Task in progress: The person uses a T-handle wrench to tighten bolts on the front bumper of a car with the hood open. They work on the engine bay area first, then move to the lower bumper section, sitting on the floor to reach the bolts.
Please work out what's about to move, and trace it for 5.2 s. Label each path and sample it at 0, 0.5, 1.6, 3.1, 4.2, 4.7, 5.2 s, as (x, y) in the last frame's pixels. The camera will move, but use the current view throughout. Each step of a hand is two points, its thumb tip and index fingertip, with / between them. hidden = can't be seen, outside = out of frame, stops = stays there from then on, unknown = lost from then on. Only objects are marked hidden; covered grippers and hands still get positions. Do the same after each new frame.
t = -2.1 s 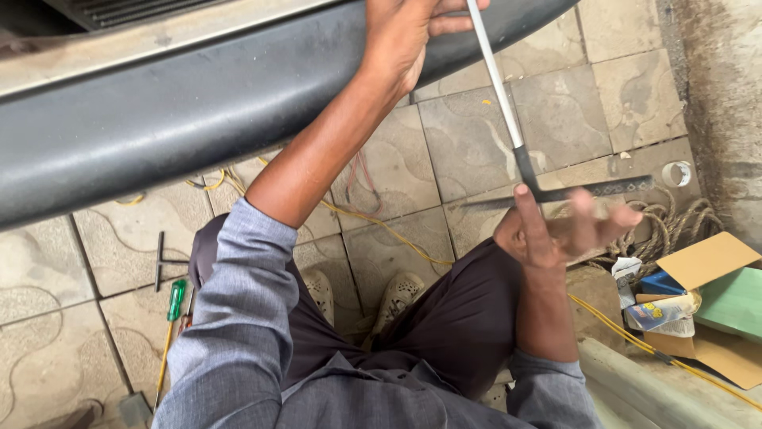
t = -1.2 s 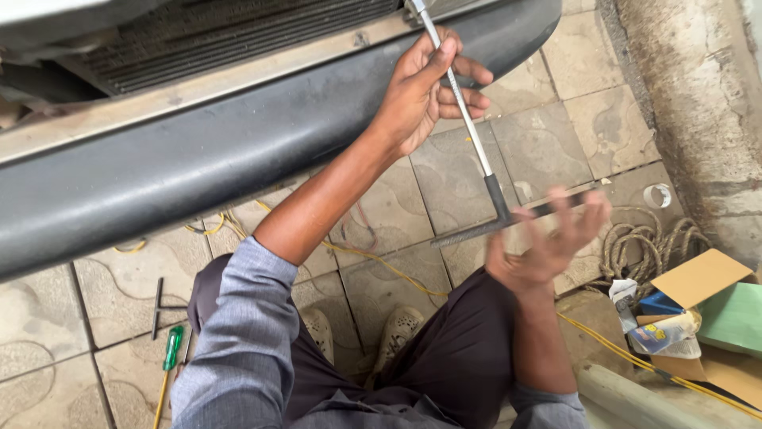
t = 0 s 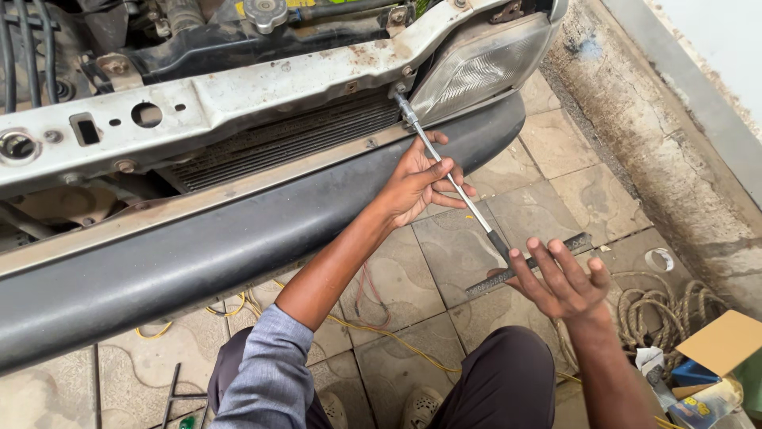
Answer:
long T-handle socket wrench with silver shaft: (472, 206) (464, 208) (450, 211) (451, 192) (453, 192) (458, 195) (464, 192)
left hand: (449, 160)/(446, 140) (445, 160)/(442, 140) (426, 151)/(434, 144) (406, 122)/(430, 116) (424, 117)/(429, 119) (423, 117)/(434, 114) (423, 121)/(431, 105)
right hand: (501, 276)/(513, 254) (478, 279)/(517, 257) (483, 275)/(473, 264) (482, 251)/(472, 246) (498, 293)/(545, 264) (486, 265)/(500, 238) (502, 293)/(527, 260)

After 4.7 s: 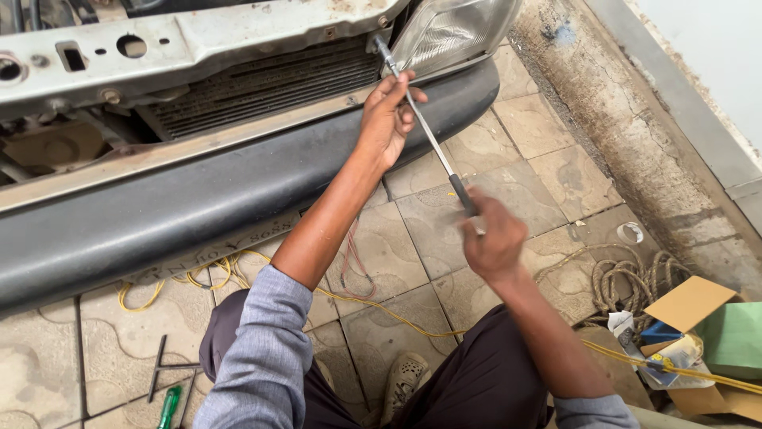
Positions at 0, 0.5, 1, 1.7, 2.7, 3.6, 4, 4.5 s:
long T-handle socket wrench with silver shaft: (436, 145) (441, 141) (433, 144) (447, 133) (438, 145) (446, 145) (443, 143) (450, 146)
left hand: (402, 74)/(412, 73) (402, 78)/(410, 63) (405, 82)/(422, 81) (409, 79)/(424, 73) (408, 79)/(419, 75) (415, 73)/(428, 71) (416, 89)/(430, 80) (426, 96)/(434, 82)
right hand: (461, 204)/(474, 182) (477, 228)/(499, 198) (504, 199)/(494, 182) (479, 191)/(484, 174) (478, 214)/(499, 184) (440, 201)/(461, 178) (474, 198)/(458, 184) (463, 204)/(465, 181)

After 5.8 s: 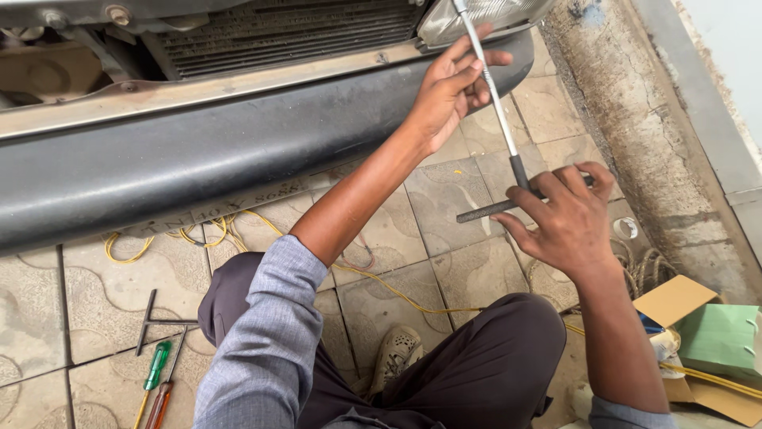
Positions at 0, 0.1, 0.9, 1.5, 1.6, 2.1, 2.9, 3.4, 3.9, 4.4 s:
long T-handle socket wrench with silver shaft: (501, 119) (499, 115) (512, 113) (517, 113) (515, 111) (521, 109) (512, 116) (539, 104) (521, 108) (519, 107)
left hand: (481, 60)/(490, 24) (477, 59)/(481, 20) (485, 62)/(479, 18) (487, 67)/(470, 7) (488, 66)/(470, 8) (495, 70)/(505, 45) (495, 72)/(501, 59) (501, 73)/(512, 54) (498, 69)/(507, 59) (499, 71)/(509, 61)
right hand: (496, 218)/(513, 200) (500, 211)/(515, 195) (520, 190)/(526, 185) (527, 176)/(539, 175) (527, 176)/(550, 185) (609, 161)/(571, 151) (591, 178)/(551, 167) (557, 151)/(591, 125) (557, 176)/(598, 163) (582, 162)/(526, 177)

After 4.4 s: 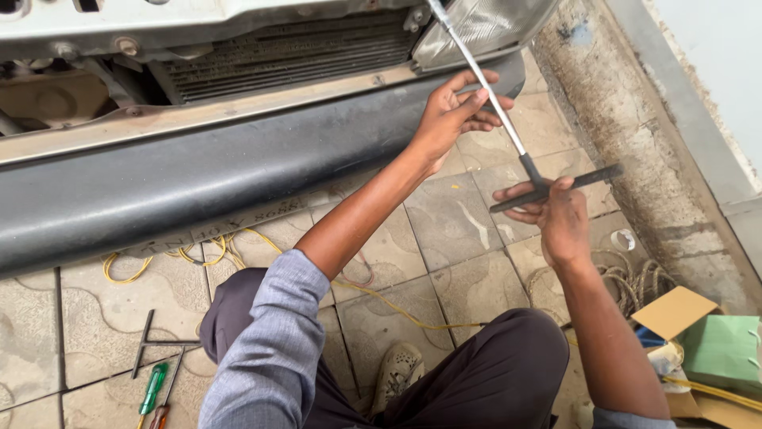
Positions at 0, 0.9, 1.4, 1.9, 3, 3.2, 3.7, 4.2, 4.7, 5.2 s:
long T-handle socket wrench with silver shaft: (506, 123) (501, 121) (497, 127) (491, 130) (291, 165) (195, 197) (155, 190) (159, 199) (189, 183) (171, 193)
left hand: (486, 90)/(495, 81) (478, 89)/(485, 82) (480, 93)/(484, 87) (480, 95)/(482, 95) (233, 57)/(267, 46) (123, 117)/(90, 73) (115, 94)/(60, 58) (134, 111)/(60, 62) (145, 110)/(148, 85) (129, 129)/(112, 79)
right hand: (568, 173)/(516, 189) (517, 184)/(546, 175) (491, 201)/(544, 181) (497, 203)/(519, 184) (309, 294)/(300, 258) (241, 327)/(225, 287) (202, 320)/(187, 285) (188, 326)/(184, 292) (184, 288)/(186, 264) (173, 290)/(174, 268)

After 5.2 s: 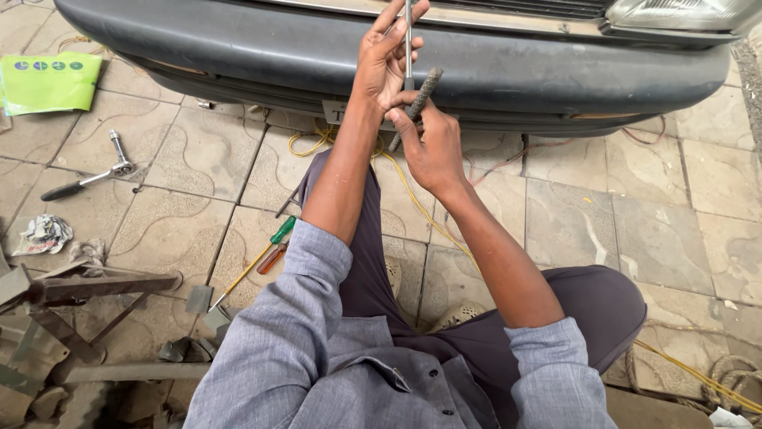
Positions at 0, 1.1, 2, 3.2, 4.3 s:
left hand: (401, 23)/outside (405, 21)/outside (405, 22)/outside (407, 18)/(406, 3) (338, 56)/(368, 25)
right hand: (392, 111)/(394, 103) (393, 110)/(395, 101) (396, 118)/(403, 102) (405, 112)/(416, 93) (415, 93)/(434, 99)

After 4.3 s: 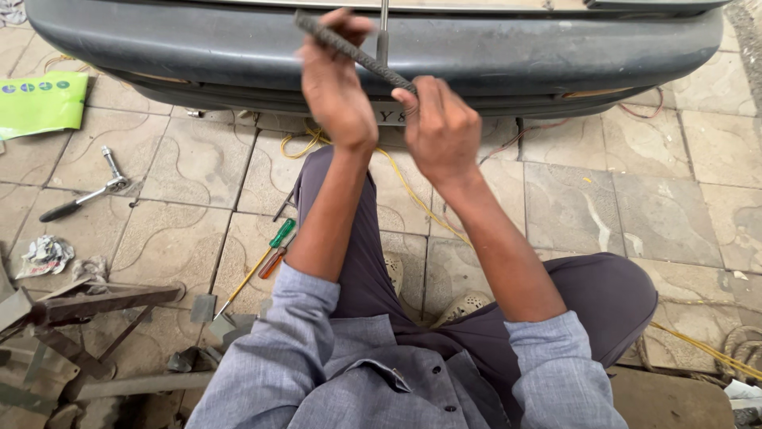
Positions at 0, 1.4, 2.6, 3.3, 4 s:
long T-handle socket wrench with silver shaft: (382, 48) (396, 6) (381, 1) (385, 4) (384, 9)
left hand: (313, 55)/(342, 22) (329, 70)/(335, 53) (388, 70)/(387, 43) (339, 110)/(363, 85) (275, 84)/(309, 56)
right hand: (395, 89)/(416, 93) (423, 30)/outside (356, 101)/(364, 105) outside/(388, 8) outside/(418, 7)

